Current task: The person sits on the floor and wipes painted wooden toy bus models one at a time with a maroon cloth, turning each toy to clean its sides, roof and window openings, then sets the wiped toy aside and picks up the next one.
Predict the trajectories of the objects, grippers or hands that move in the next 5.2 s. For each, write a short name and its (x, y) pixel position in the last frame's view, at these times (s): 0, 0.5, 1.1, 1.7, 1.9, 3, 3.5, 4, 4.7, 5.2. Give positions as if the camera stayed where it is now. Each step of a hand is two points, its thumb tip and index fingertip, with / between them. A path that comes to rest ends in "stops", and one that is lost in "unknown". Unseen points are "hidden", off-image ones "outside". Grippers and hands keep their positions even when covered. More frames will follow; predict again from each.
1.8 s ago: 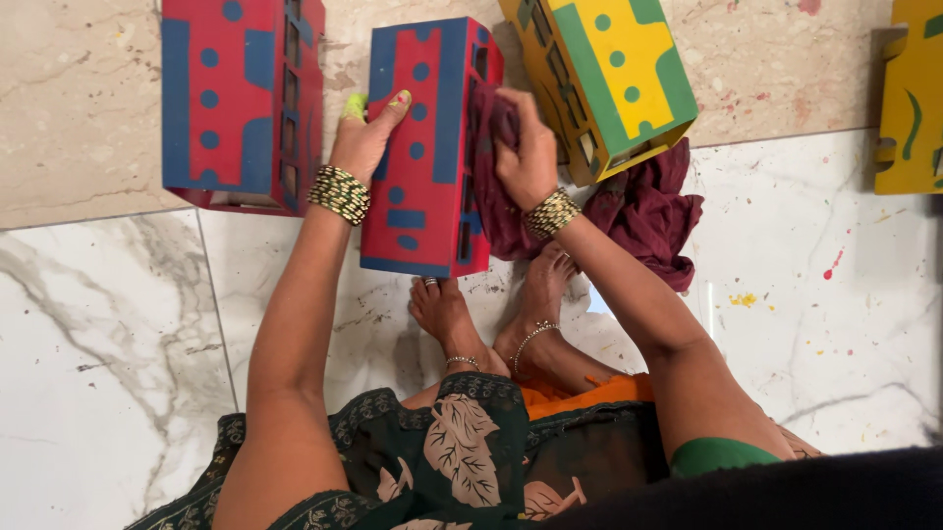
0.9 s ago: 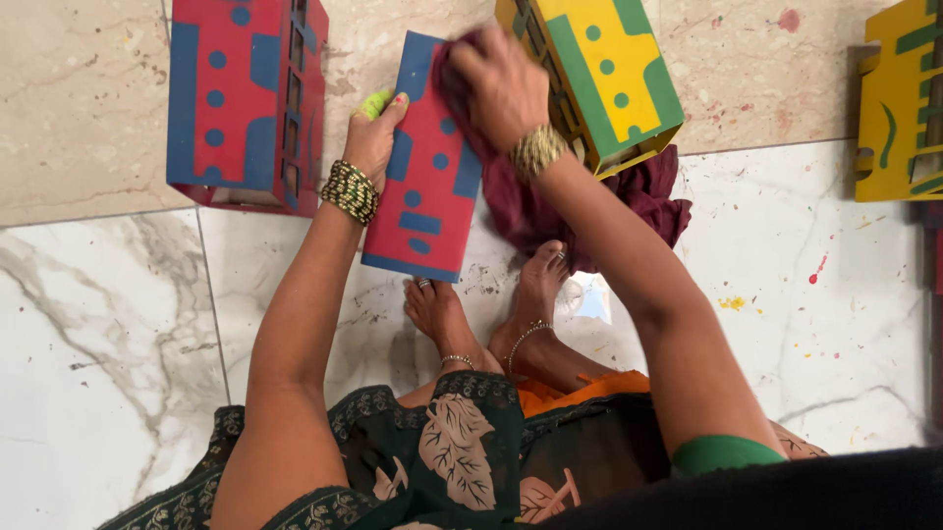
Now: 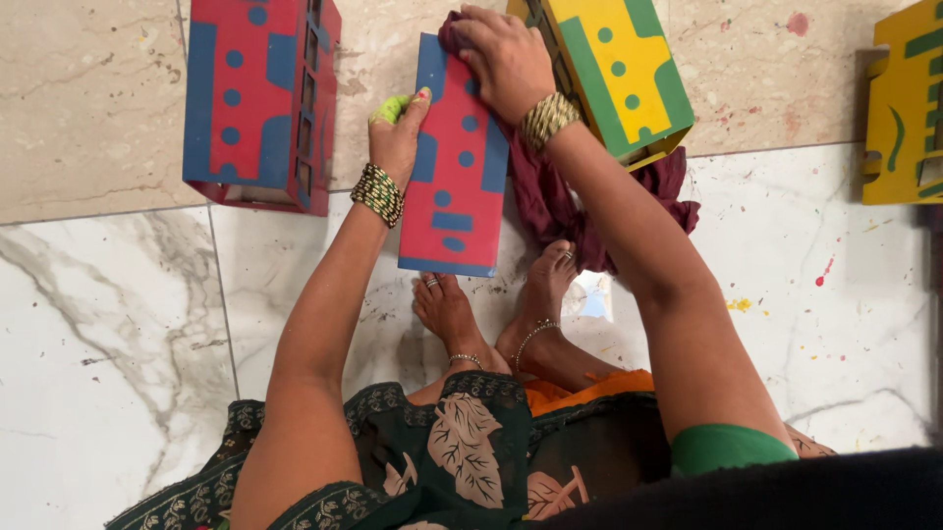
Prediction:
red and blue wooden toy bus: (455, 153) (455, 148) (447, 156) (445, 155) (455, 135) (449, 108) (445, 120) (460, 143) (452, 145) (450, 145)
maroon cloth: (567, 199) (570, 218) (567, 201) (597, 222) (597, 222) (585, 205) (583, 225) (586, 232) (582, 230) (586, 206)
left hand: (424, 96)/(431, 101) (422, 89)/(424, 91) (441, 106)/(410, 92) (462, 213)/(492, 120) (454, 169)/(503, 124) (489, 162)/(474, 84) (477, 138)/(413, 66) (478, 137)/(401, 101) (451, 116)/(397, 103) (440, 107)/(411, 119)
right hand: (468, 56)/(455, 25) (460, 254)/(432, 239) (492, 69)/(499, 35) (544, 143)/(571, 116) (553, 175)/(579, 155) (524, 163)/(531, 120) (503, 187)/(516, 144) (469, 241)/(486, 192) (464, 227)/(478, 180) (484, 127)/(514, 84)

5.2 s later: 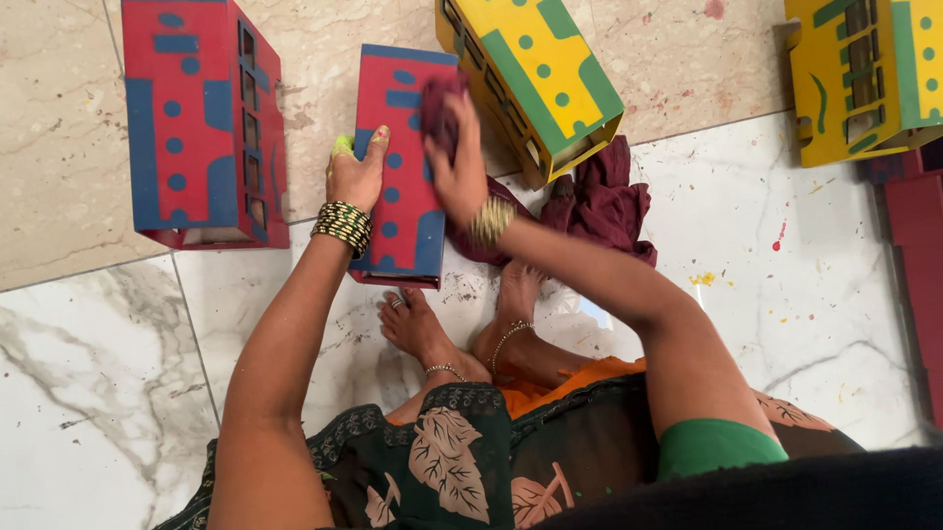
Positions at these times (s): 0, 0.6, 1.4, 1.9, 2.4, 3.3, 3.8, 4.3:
red and blue wooden toy bus: (402, 165) (405, 165) (365, 165) stops
maroon cloth: (538, 206) (532, 210) (528, 205) (535, 224) (535, 217) (509, 206) (515, 210) (524, 214)
left hand: (385, 130)/(361, 145) (390, 137)/(344, 138) (318, 131)/(324, 156) (319, 125)/(313, 146) (322, 126)/(324, 145) (311, 127)/(318, 143) stops
right hand: (430, 143)/(451, 99) (439, 125)/(452, 85) (402, 86)/(413, 47) (414, 260)/(420, 208) (414, 172)/(406, 131) (358, 140)/(339, 103) (371, 149)/(362, 99) (405, 263)/(406, 213)

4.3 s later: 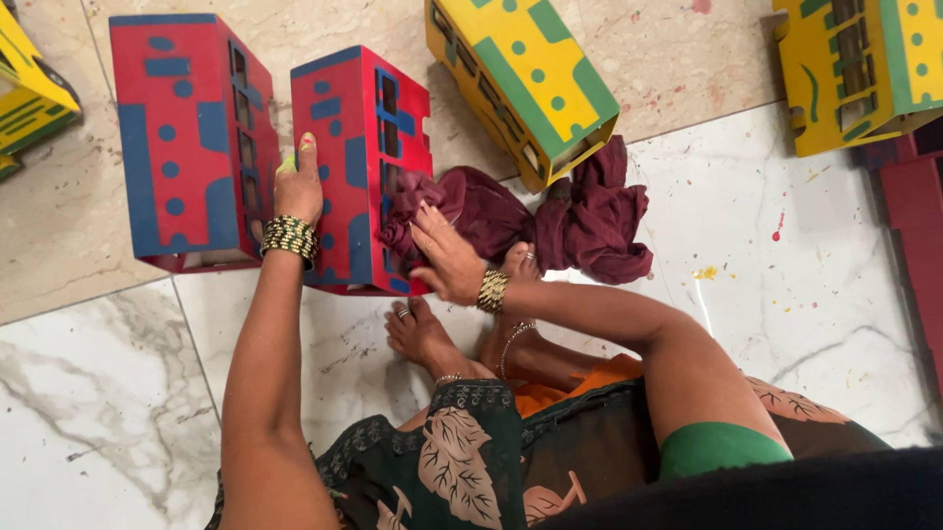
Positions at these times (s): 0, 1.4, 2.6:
right hand: (407, 274)/(406, 223) (475, 155)/(480, 132) (462, 192)/(442, 167)

